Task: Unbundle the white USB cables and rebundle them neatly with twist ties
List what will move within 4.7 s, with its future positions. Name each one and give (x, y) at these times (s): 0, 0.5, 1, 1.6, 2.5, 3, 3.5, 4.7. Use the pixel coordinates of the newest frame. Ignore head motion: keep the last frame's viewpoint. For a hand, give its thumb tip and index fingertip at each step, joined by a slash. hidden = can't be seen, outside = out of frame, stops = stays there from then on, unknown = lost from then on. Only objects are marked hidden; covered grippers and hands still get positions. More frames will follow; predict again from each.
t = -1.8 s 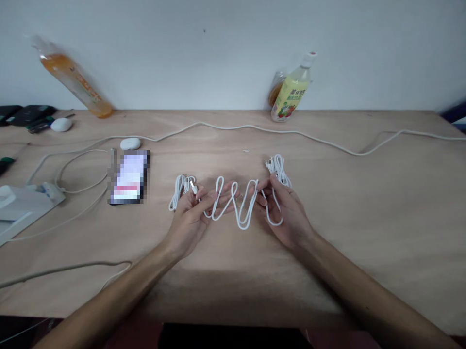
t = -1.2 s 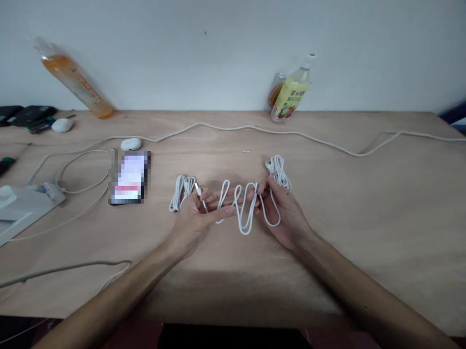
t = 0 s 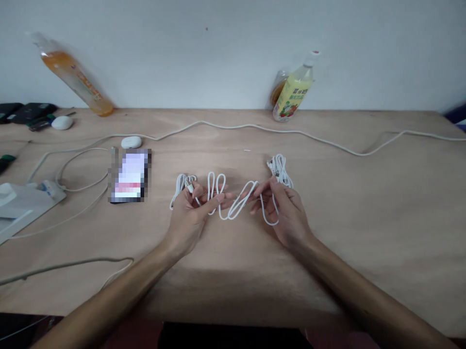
white USB cable: (230, 199) (229, 198) (233, 200) (236, 201) (235, 203) (233, 203) (234, 204) (240, 203)
left hand: (234, 197)/(197, 202) (233, 199)/(199, 203) (235, 200)/(201, 206) (215, 183)/(217, 199) (227, 192)/(235, 198) (221, 189)/(237, 195) (216, 190)/(236, 183) (233, 197)/(230, 196)
right hand: (270, 174)/(254, 197) (269, 173)/(258, 196) (273, 171)/(264, 192) (274, 172)/(258, 194) (253, 189)/(238, 190) (254, 186)/(235, 195) (251, 190)/(235, 207) (251, 193)/(231, 202)

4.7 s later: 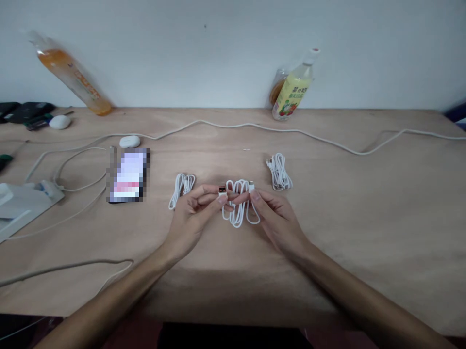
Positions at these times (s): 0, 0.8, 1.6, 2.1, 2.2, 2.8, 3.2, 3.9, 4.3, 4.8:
white USB cable: (239, 203) (243, 206) (244, 209) (243, 214) stops
left hand: (232, 196)/(229, 195) (235, 200)/(230, 196) (237, 207)/(234, 198) (236, 207)/(233, 199) (237, 207)/(233, 198) (238, 209)/(236, 194) (237, 207)/(235, 196) (237, 206)/(235, 196) (237, 207)/(236, 196) (240, 209)/(235, 197)
right hand: (250, 192)/(230, 202) (244, 199)/(237, 196) (236, 207)/(240, 207) (236, 208)/(242, 211) (238, 206)/(242, 210) stops

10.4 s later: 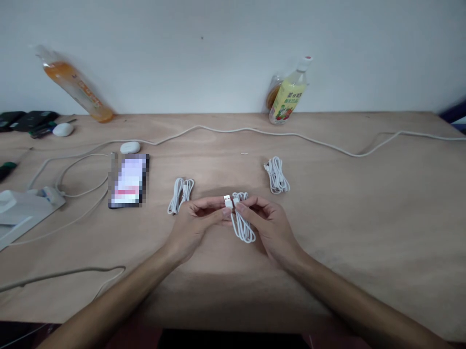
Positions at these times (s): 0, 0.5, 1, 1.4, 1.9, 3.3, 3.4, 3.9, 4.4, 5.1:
left hand: (237, 211)/(235, 200) (233, 208)/(236, 200) (233, 205)/(228, 207) (237, 209)/(233, 209) (234, 205)/(235, 202) (236, 211)/(229, 205) (234, 209)/(227, 205) (234, 208)/(227, 206) stops

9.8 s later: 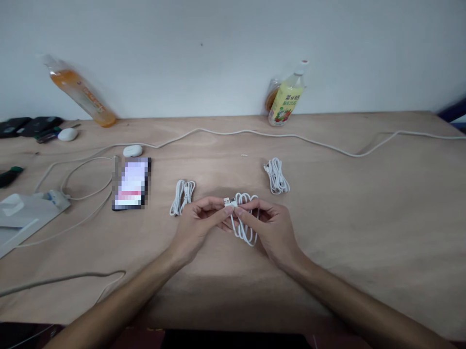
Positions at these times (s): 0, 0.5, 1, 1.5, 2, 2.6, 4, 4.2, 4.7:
white USB cable: (245, 217) (244, 218) (243, 218) (240, 214) (240, 211) (230, 210) (230, 205) (230, 206) (232, 214)
left hand: (239, 210)/(233, 208) (240, 210)/(233, 211) (239, 210)/(232, 211) (241, 213)/(229, 205) (228, 199)/(234, 195) (219, 193)/(226, 182) (210, 186)/(225, 184) (210, 189)/(228, 184) (222, 199)/(232, 203)
right hand: (232, 210)/(234, 213) (231, 209)/(234, 213) (232, 208)/(234, 210) (244, 198)/(239, 201) (255, 189)/(241, 201) (251, 190)/(246, 201) (245, 188)/(242, 202) (248, 185)/(243, 202) (248, 192)/(240, 211)

